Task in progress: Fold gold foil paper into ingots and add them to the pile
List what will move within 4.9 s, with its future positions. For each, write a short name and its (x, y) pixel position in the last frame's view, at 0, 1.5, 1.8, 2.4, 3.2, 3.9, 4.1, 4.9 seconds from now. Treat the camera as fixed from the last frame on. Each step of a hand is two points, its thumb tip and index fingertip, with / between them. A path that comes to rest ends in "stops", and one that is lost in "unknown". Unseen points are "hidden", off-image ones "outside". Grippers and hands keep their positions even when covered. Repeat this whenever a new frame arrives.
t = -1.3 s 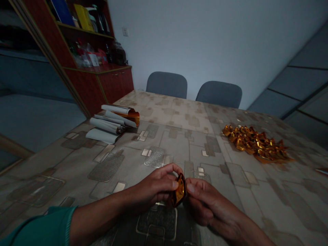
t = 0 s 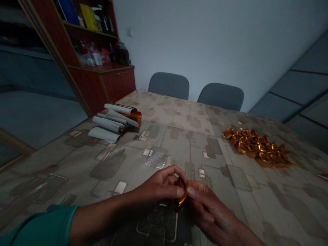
gold foil paper ingot: (181, 193) (185, 189) (185, 187) (182, 188) (187, 189) (180, 191) (183, 189) (186, 189)
left hand: (187, 189)/(185, 183) (182, 186)/(185, 177) (182, 186)/(184, 177) (186, 194)/(186, 179) (185, 198)/(189, 176) (187, 184)/(185, 178) (184, 180)/(185, 176) (183, 183)/(186, 174)
right hand: (188, 187)/(185, 199) (191, 185)/(191, 196) (191, 184)/(195, 197) (188, 183)/(189, 195) (191, 183)/(190, 189) (188, 184)/(184, 187) stops

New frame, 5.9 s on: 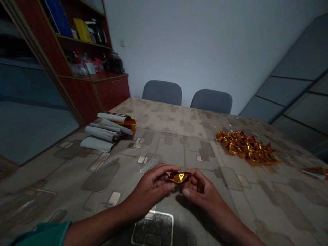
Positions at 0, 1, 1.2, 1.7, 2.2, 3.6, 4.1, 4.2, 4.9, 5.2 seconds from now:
gold foil paper ingot: (180, 178) (181, 184) (180, 184) (181, 191) (179, 202) (175, 204) (174, 196) stops
left hand: (178, 185)/(179, 173) (178, 185)/(179, 177) (177, 185)/(179, 177) (178, 188)/(183, 178) (176, 196)/(176, 184) (181, 200)/(176, 190) (179, 194)/(177, 188) (179, 194)/(177, 187) (180, 204)/(178, 191) (179, 197)/(178, 188)
right hand: (183, 191)/(183, 179) (175, 192)/(184, 188) (179, 192)/(183, 188) (186, 180)/(179, 191) (183, 190)/(177, 202) (178, 197)/(179, 208) (182, 189)/(176, 202) (182, 189)/(177, 203) (180, 195)/(177, 205) (181, 193)/(176, 201)

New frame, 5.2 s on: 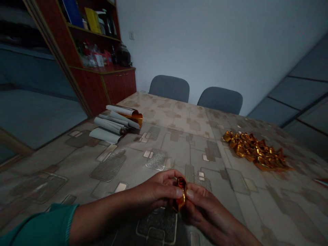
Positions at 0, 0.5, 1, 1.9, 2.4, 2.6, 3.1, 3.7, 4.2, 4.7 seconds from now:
gold foil paper ingot: (180, 194) (180, 195) (180, 194) (190, 191) (187, 190) (186, 191) (184, 191) (179, 192) (181, 189) (178, 191)
left hand: (186, 195)/(184, 186) (185, 187)/(183, 184) (185, 185)/(182, 184) (180, 196)/(190, 179) (183, 187)/(186, 178) (183, 188)/(185, 179) (182, 187)/(184, 177) (186, 193)/(183, 183) (182, 185)/(183, 179) (186, 194)/(183, 184)
right hand: (187, 191)/(181, 198) (187, 192)/(182, 200) (187, 193)/(183, 201) (195, 188)/(190, 195) (192, 188)/(187, 192) (190, 189)/(182, 192) (189, 189)/(183, 194) (187, 192)/(184, 200) (188, 189)/(181, 191) (186, 191)/(180, 194)

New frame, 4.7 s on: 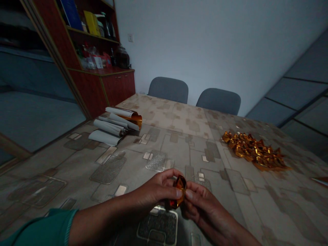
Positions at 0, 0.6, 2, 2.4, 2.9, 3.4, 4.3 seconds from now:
gold foil paper ingot: (178, 192) (178, 192) (183, 191) (186, 183) (187, 189) (186, 192) (186, 176)
left hand: (186, 194)/(183, 185) (186, 192)/(183, 186) (181, 178)/(184, 184) (181, 176)/(188, 177) (182, 176)/(181, 181) (183, 188)/(185, 183) (182, 176)/(177, 172)
right hand: (187, 191)/(180, 195) (186, 191)/(178, 194) (190, 192)/(184, 179) (193, 187)/(192, 170) (186, 198)/(186, 181) (185, 205)/(186, 173) (191, 183)/(188, 170)

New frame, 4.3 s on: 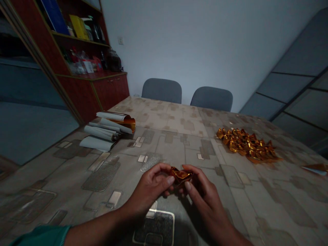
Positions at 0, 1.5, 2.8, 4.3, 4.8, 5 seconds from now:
gold foil paper ingot: (180, 176) (180, 178) (181, 181) (182, 181) (182, 185) (181, 184)
left hand: (176, 177)/(172, 173) (175, 178)/(172, 174) (177, 182)/(173, 176) (177, 185)/(179, 178) (178, 189)/(177, 179) (177, 188)/(177, 179)
right hand: (185, 183)/(182, 170) (184, 185)/(185, 190) (184, 193)/(189, 177) (181, 190)/(184, 182) (181, 194)/(186, 187) (184, 191)/(186, 186)

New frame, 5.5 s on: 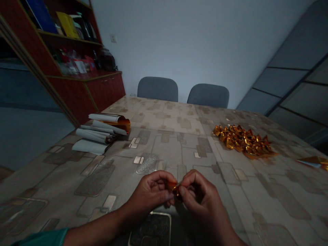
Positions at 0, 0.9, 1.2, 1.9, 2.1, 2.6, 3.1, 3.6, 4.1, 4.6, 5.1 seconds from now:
gold foil paper ingot: (175, 189) (176, 186) (176, 185) (178, 190) (175, 178) (177, 183) (175, 177) (178, 177) (175, 176) (178, 176) (178, 177)
left hand: (175, 195)/(173, 185) (177, 194)/(177, 186) (177, 191)/(177, 183) (177, 191)/(178, 182) (171, 180)/(171, 173) (175, 189)/(173, 177) (174, 182)/(172, 171) (173, 179)/(175, 172) (174, 182)/(174, 172) (170, 176)/(175, 169) (174, 182)/(175, 169)
right hand: (179, 189)/(185, 192) (178, 188)/(183, 191) (174, 185)/(182, 189) (177, 181)/(182, 187) (179, 188)/(178, 185) (176, 191)/(179, 185) (173, 184)/(179, 171) (172, 189)/(177, 172) (175, 185)/(180, 178) (175, 184)/(177, 173) (176, 185)/(175, 175)

